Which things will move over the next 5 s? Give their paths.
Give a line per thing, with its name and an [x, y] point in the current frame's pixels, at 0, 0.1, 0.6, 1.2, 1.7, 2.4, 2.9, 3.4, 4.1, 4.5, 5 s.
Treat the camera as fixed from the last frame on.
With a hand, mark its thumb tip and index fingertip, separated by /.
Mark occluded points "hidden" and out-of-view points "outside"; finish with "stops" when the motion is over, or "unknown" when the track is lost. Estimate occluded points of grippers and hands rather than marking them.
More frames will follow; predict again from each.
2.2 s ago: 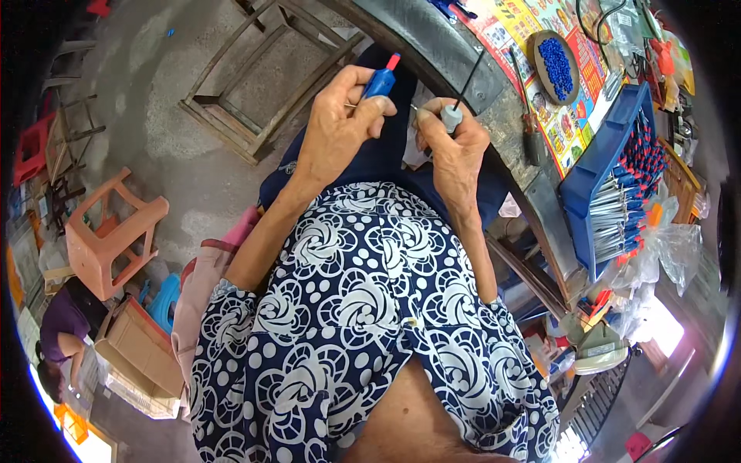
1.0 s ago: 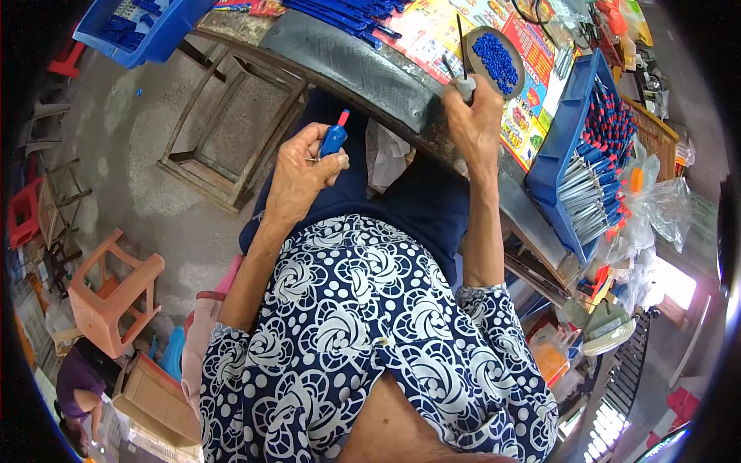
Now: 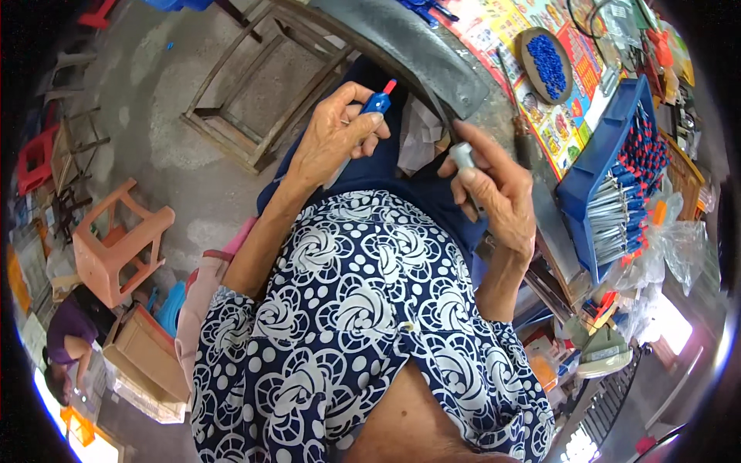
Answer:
gray and black screwdriver: [462, 155] [443, 164] [428, 169] [412, 176] [396, 177] [409, 168] [397, 168] [415, 160] [413, 167] stops
blue compass head with red tip: [377, 103] [373, 100] [370, 100] [370, 107] [367, 118] [364, 126] [362, 127] [362, 127] [365, 130] stops
left hand: [378, 116]/[380, 108] [374, 114]/[377, 106] [370, 116]/[375, 108] [366, 118]/[366, 102] [361, 130]/[358, 122] [361, 136]/[355, 135] [361, 138]/[356, 132] [362, 137]/[355, 130] [364, 140]/[357, 139] [366, 145]/[358, 145] [366, 144]/[360, 150]
right hand: [465, 168]/[459, 129] [445, 175]/[437, 142] unknown

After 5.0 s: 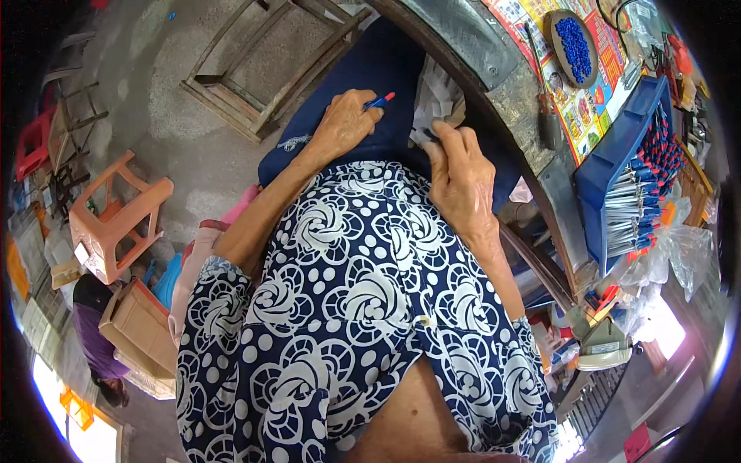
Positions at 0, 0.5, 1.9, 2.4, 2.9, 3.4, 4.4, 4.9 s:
gray and black screwdriver: [426, 135] [430, 131] [419, 134] [443, 147] [446, 157] [425, 104] [423, 105] [413, 102]
left hand: [379, 110]/[372, 116] [378, 110]/[371, 118] [378, 111]/[372, 120] [381, 114]/[377, 115] [379, 110]/[376, 106] [379, 110]/[383, 96] [381, 118]/[384, 101] [377, 112]/[385, 93]
right hand: [434, 147]/[436, 126] [434, 144]/[437, 120] [439, 147]/[433, 122] [460, 173]/[460, 148] [449, 170]/[459, 156] [396, 106]/[395, 102] [397, 100]/[399, 98] [396, 96]/[401, 93]

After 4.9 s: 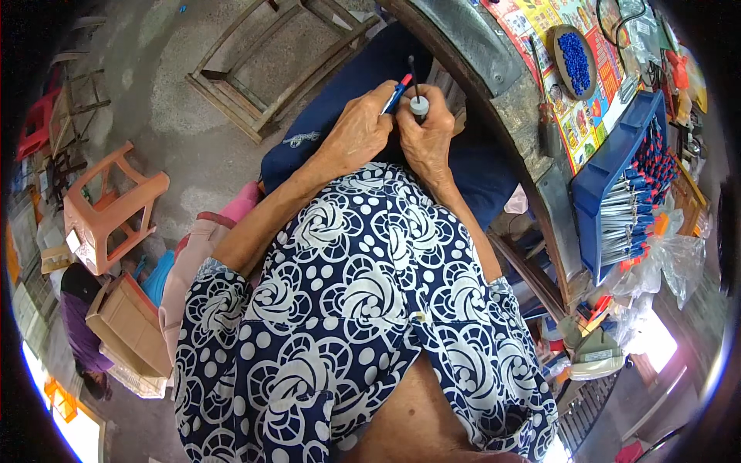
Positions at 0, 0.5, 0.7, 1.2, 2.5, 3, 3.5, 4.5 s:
gray and black screwdriver: [419, 106] [433, 112] [448, 110] [543, 69] [503, 132] [530, 137] [588, 146] [579, 147]
blue compass head with red tip: [396, 94] [362, 68] [377, 70] [405, 95] [448, 127] [469, 124] [420, 83] [416, 120]
metal compass leg with threaded rod: hidden hidden hidden [357, 148] [388, 152] [401, 146] [371, 127] [386, 139]
metal compass leg: hidden hidden hidden hidden [395, 158] [406, 154] [377, 133] [397, 141]
left hand: [385, 113]/[393, 95] [365, 89]/[367, 67] [380, 88]/[388, 70] [399, 112]/[411, 93] [442, 135]/[442, 128] [455, 123]/[455, 132] [404, 86]/[416, 101] [416, 126]/[420, 122]
right hand: [404, 99]/[408, 96] [409, 109]/[408, 110] [421, 104]/[420, 106] [534, 66]/[538, 70] [482, 118]/[470, 111] [513, 120]/[506, 107] [582, 139]/[600, 131] [425, 145]/[421, 107]

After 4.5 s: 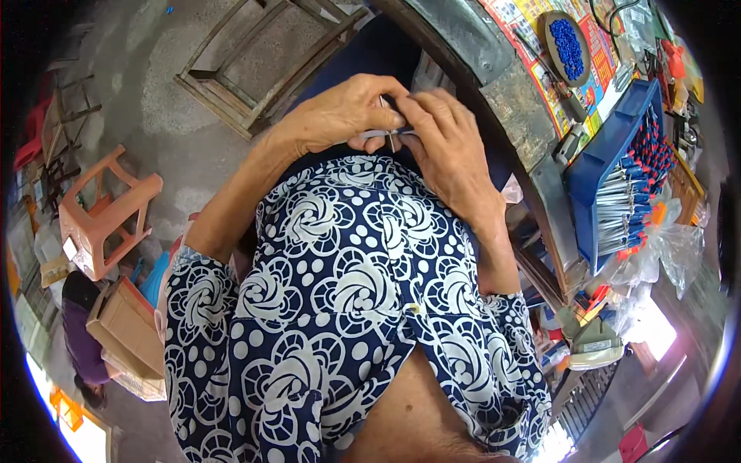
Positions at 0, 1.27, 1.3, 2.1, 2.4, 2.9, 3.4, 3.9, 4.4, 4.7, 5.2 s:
blue compass head with red tip: [403, 112] [534, 108] [539, 112] stops
metal compass leg with threaded rod: [373, 132] [383, 114] [383, 115] [385, 128] [381, 128] [379, 125] [369, 125] [394, 91] [372, 102] [383, 99] [389, 106]
metal compass leg: [384, 134] [390, 118] [391, 119] [391, 137] [387, 135] [385, 130] [376, 130] [401, 93] [379, 107] [389, 105] [399, 109]
left hand: [402, 118]/[407, 114] [400, 100]/[404, 55] [404, 103]/[407, 55] [403, 105]/[415, 79] [397, 111]/[406, 93] [394, 112]/[400, 92] [387, 115]/[400, 96] [385, 101]/[386, 96] [381, 91]/[387, 85] [388, 83]/[389, 78] [390, 91]/[392, 87]
right hand: [413, 137]/[407, 99] [525, 119]/[539, 103] [511, 118]/[522, 99] [435, 100]/[430, 96] [425, 99]/[420, 93] [417, 96]/[409, 92] [417, 97]/[410, 95] [427, 92]/[415, 96] [398, 100]/[397, 88] [399, 95]/[395, 90] [403, 90]/[396, 91]

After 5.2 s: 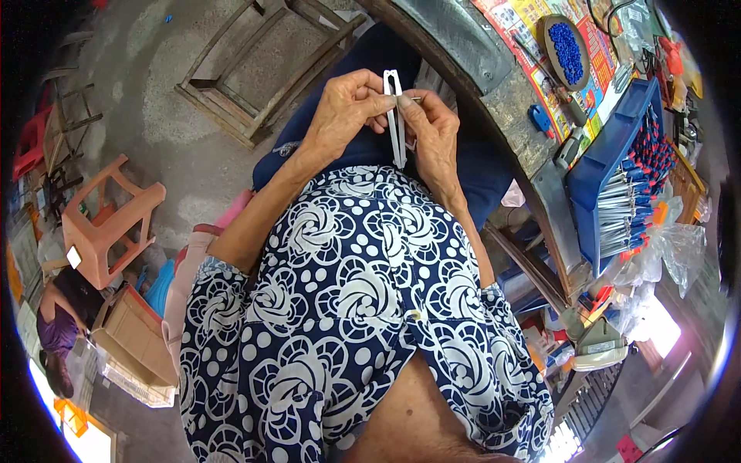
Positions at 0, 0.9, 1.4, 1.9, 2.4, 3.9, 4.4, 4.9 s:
metal compass leg with threaded rod: [390, 116] [392, 127] [389, 134] [376, 125] [361, 116] [369, 123] [364, 122] [361, 117]
metal compass leg: [401, 118] [411, 127] [415, 133] [421, 133] [408, 127] [545, 100] [612, 98] [610, 71]
left hand: [391, 101]/[393, 96] [392, 110]/[389, 109] [390, 110]/[390, 113] [374, 96]/[376, 100] [357, 85]/[363, 90] [368, 97]/[375, 99] [363, 95]/[370, 97] [362, 93]/[369, 92]
right hand: [404, 100]/[396, 100] [415, 108]/[406, 114] [419, 111]/[411, 117] [432, 111]/[420, 113] [414, 113]/[400, 111] [549, 84]/[540, 86] [614, 87]/[600, 90] [620, 69]/[621, 76]

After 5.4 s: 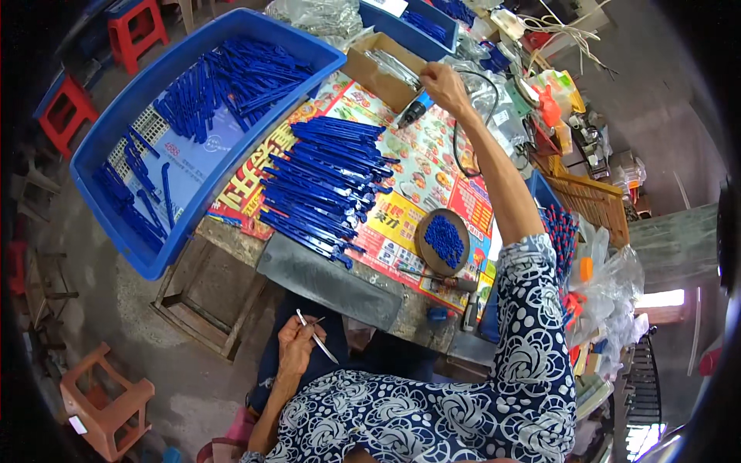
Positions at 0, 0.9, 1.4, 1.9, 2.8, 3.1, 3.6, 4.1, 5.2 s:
metal compass leg with threaded rod: [317, 339] [320, 339] [319, 336] [313, 341] [307, 335] [302, 336] [291, 328] [289, 318] [284, 319]
metal compass leg: hidden hidden [415, 45] [382, 228] [330, 348] [326, 348] [324, 350] stops
left hand: [310, 325]/[313, 321] [312, 324]/[315, 318] [313, 323]/[315, 318] [306, 329]/[311, 320] [314, 331]/[310, 311] [306, 328]/[304, 309] [302, 319]/[297, 305] stops
right hand: [425, 79]/[425, 77] [403, 74]/[404, 75] [421, 67]/[417, 69] [386, 262]/[378, 237] [342, 370]/[334, 354] [340, 370]/[331, 356] [338, 359]/[325, 355] stops

